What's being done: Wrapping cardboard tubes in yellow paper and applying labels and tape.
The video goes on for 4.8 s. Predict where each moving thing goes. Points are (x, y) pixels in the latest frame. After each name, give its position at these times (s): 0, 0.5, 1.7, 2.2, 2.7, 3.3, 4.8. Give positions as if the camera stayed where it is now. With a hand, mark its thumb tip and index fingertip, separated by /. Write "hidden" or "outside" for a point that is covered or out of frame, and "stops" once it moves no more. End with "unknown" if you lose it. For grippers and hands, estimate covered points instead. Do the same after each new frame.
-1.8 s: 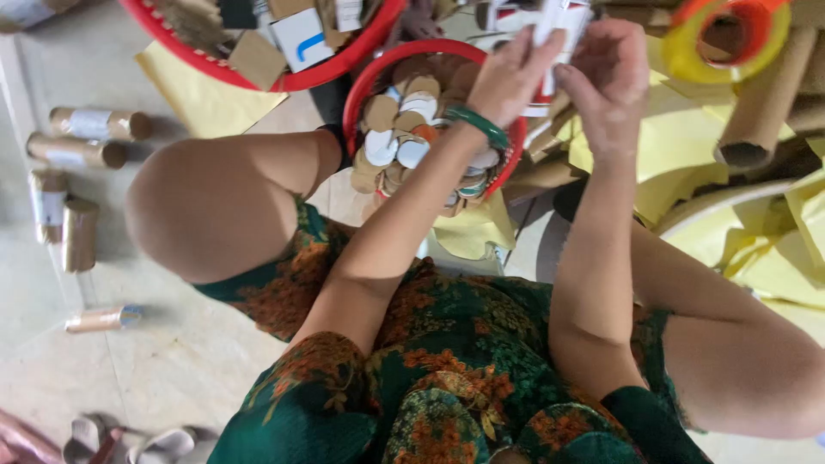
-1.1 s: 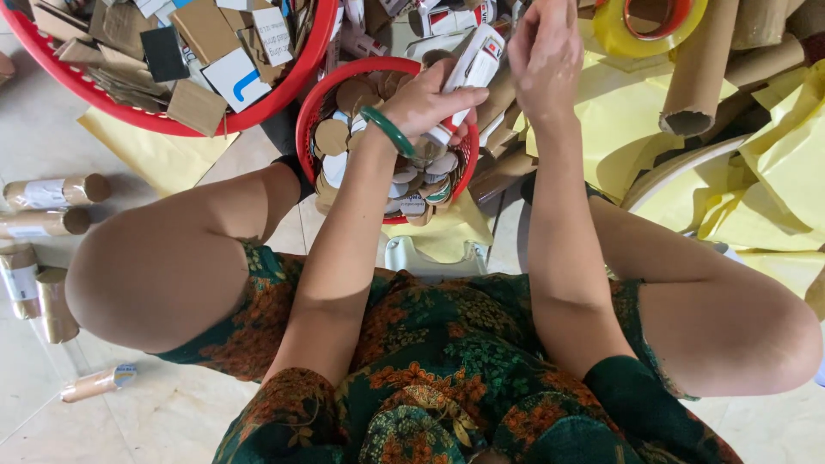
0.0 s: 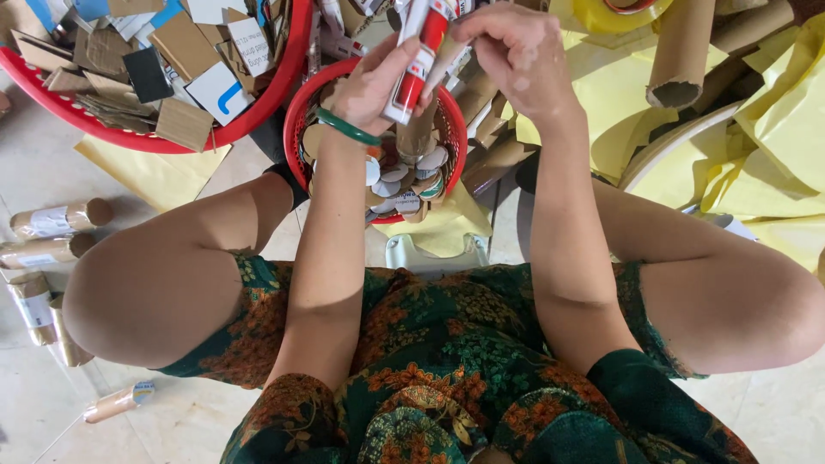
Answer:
white and red printed sticker roll: (419, 58) (360, 41) (397, 35) (487, 88) (481, 90) (468, 45) hidden
yellow paper sheet: (606, 88) (606, 88) (606, 88) (606, 88) (601, 106) (572, 42) (527, 14)
white shipping label: (446, 58) (413, 82) (517, 19) hidden hidden hidden hidden
left hand: (411, 44)/(427, 38) (340, 3)/(362, 8) (392, 19)/(402, 8) (493, 84)/(495, 72) (489, 87)/(489, 76) (473, 45)/(471, 17) (511, 95)/(507, 34)
right hand: (485, 37)/(465, 28) (457, 83)/(448, 74) (530, 37)/(526, 32) (555, 78)/(578, 41) (567, 80)/(573, 58) (664, 12)/(672, 3) (539, 56)/(574, 19)

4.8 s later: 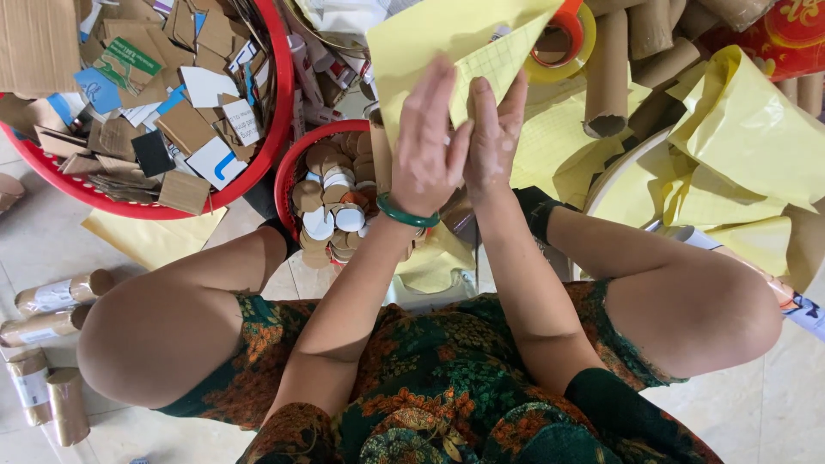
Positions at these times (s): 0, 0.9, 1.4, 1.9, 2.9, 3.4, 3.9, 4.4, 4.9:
yellow paper sheet: (458, 52) (476, 49) (512, 70) (347, 75) (352, 109) (350, 105) (336, 99) (278, 91) (325, 74)
left hand: (456, 116)/(441, 68) (473, 129)/(469, 88) (488, 147)/(455, 136) (328, 80)/(333, 58) (342, 68)/(348, 66) (338, 74)/(342, 79) (340, 76)/(342, 76) (300, 67)/(293, 67) (366, 78)/(338, 64)
right hand: (480, 84)/(505, 53) (476, 98)/(477, 76) (551, 67)/(524, 49) (488, 72)/(487, 61) (411, 128)/(394, 139) (397, 140)/(391, 110) (413, 138)/(394, 117) (398, 137)/(411, 85) (387, 165)/(380, 110)

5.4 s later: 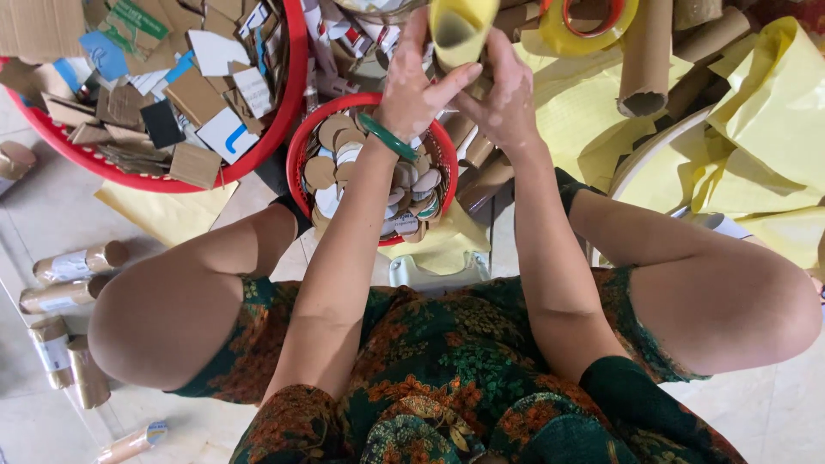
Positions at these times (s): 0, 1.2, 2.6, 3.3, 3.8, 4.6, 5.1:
yellow paper sheet: (460, 28) (449, 45) (462, 78) (462, 75) (451, 71) (451, 71) hidden
brown cardboard tube: (469, 80) (452, 81) (461, 89) (461, 86) (448, 86) stops
white cardboard disc: hidden hidden hidden hidden hidden (402, 133) (434, 76)
orange tape dispenser: (588, 15) (588, 15) (588, 15) (588, 15) (578, 32) (564, 58) (558, 85)
left hand: (474, 68)/(450, 21) (455, 84)/(422, 53) (445, 89)/(445, 67) (446, 81)/(435, 73) (438, 79)/(423, 67) (401, 131)/(393, 120) (418, 73)/(415, 70)
right hand: (444, 88)/(470, 26) (441, 95)/(457, 44) (456, 78)/(462, 65) (458, 88)/(465, 72) unknown

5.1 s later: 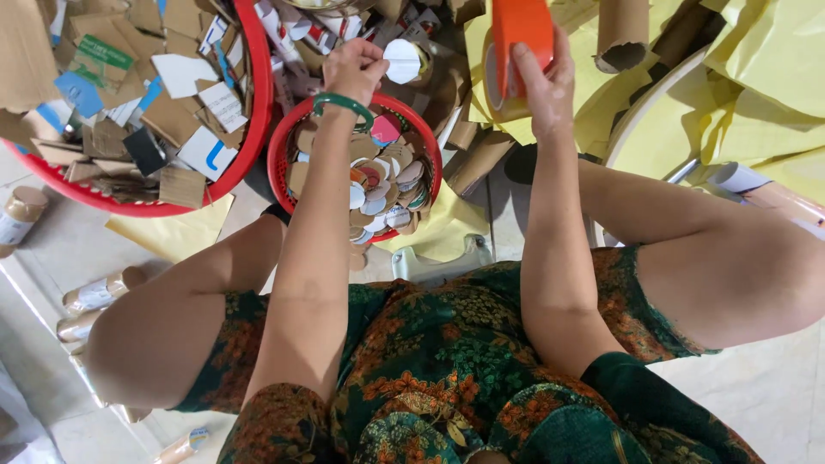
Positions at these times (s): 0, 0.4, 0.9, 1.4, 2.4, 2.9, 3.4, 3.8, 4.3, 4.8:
brown cardboard tube: (402, 77) (402, 77) (414, 75) (411, 74) (410, 69) (410, 69) (416, 70) (419, 70) (415, 71) (411, 72)
white cardboard disc: (401, 61) (409, 62) (415, 60) (411, 58) (408, 54) (408, 54) (416, 54) (423, 60) (417, 58) (412, 57)
orange tape dispenser: (518, 54) (517, 55) (504, 55) (510, 53) (505, 108) (464, 107) (458, 107) (460, 102) (442, 67) (498, 104)
left hand: (383, 61)/(380, 58) (393, 59)/(388, 57) (412, 87)/(410, 35) (410, 86)/(404, 32) (363, 20)/(369, 24) (389, 42)/(388, 41) (433, 73)/(410, 34) (416, 85)/(436, 40) (399, 21)/(415, 21) (379, 25)/(382, 30)
right hand: (518, 48)/(544, 17) (515, 58)/(533, 25) (508, 63)/(524, 23) (516, 62)/(529, 21) (518, 124)/(523, 82) (467, 123)/(481, 79) (460, 123)/(474, 80) (457, 122)/(475, 84) (478, 103)/(474, 48) (502, 121)/(511, 80)

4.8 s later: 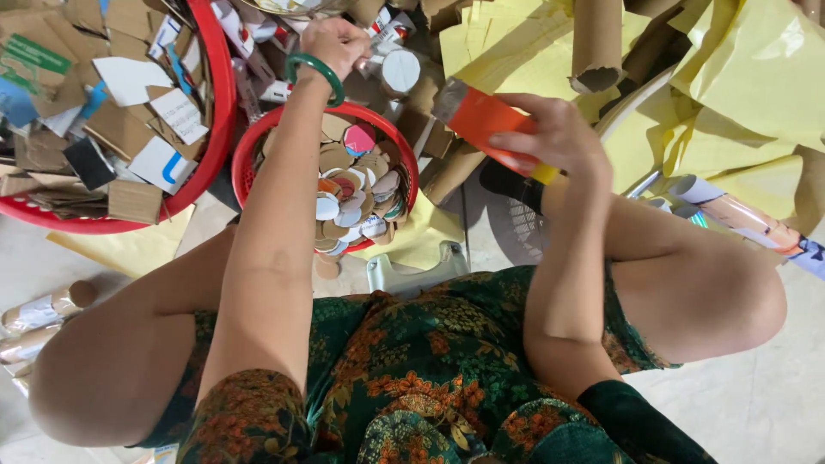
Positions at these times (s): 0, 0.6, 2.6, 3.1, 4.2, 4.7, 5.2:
brown cardboard tube: (398, 85) (409, 80) (363, 147) (345, 175) stops
white cardboard disc: (400, 70) (411, 66) (365, 102) hidden hidden hidden hidden
orange tape dispenser: (496, 129) (461, 126) (422, 187) stops
white shipping label: hidden hidden hidden (373, 97) (363, 80) (413, 73) (418, 79)
left hand: (367, 36)/(369, 40) (425, 78)/(407, 43) outside (354, 82)/(357, 49) (362, 79)/(371, 55) (403, 110)/(402, 101) (390, 102)/(384, 102)
right hand: (495, 142)/(502, 101) (453, 140)/(467, 99) (370, 175)/(388, 142) (409, 106)/(405, 95) (417, 115)/(416, 117) (421, 109)/(422, 112) (421, 109)/(427, 109)

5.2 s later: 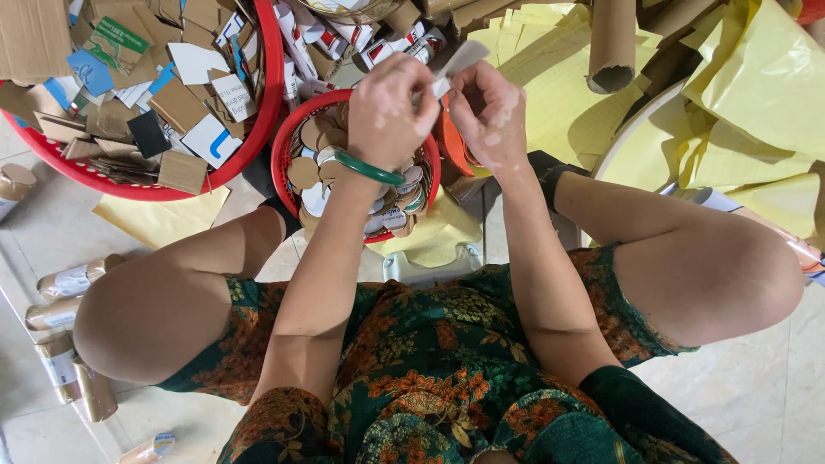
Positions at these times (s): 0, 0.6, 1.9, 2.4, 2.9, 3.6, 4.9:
brown cardboard tube: (390, 136) (390, 136) (400, 105) (410, 102) (434, 112) (367, 108) (264, 68)
white shipping label: (456, 64) (343, 56) (434, 107) (432, 107) (434, 121) (384, 127) (273, 72)
left hand: (429, 83)/(424, 83) (328, 62)/(336, 62) (385, 102)/(396, 83) (400, 107)/(406, 84) (404, 93)/(437, 102) (356, 81)/(347, 65) (332, 84)/(326, 75)
right hand: (456, 94)/(462, 94) (526, 66)/(527, 73) (458, 99)/(465, 90) (447, 103)/(457, 88) (429, 120)/(439, 64) (408, 163)/(413, 106) (442, 89)/(431, 86)

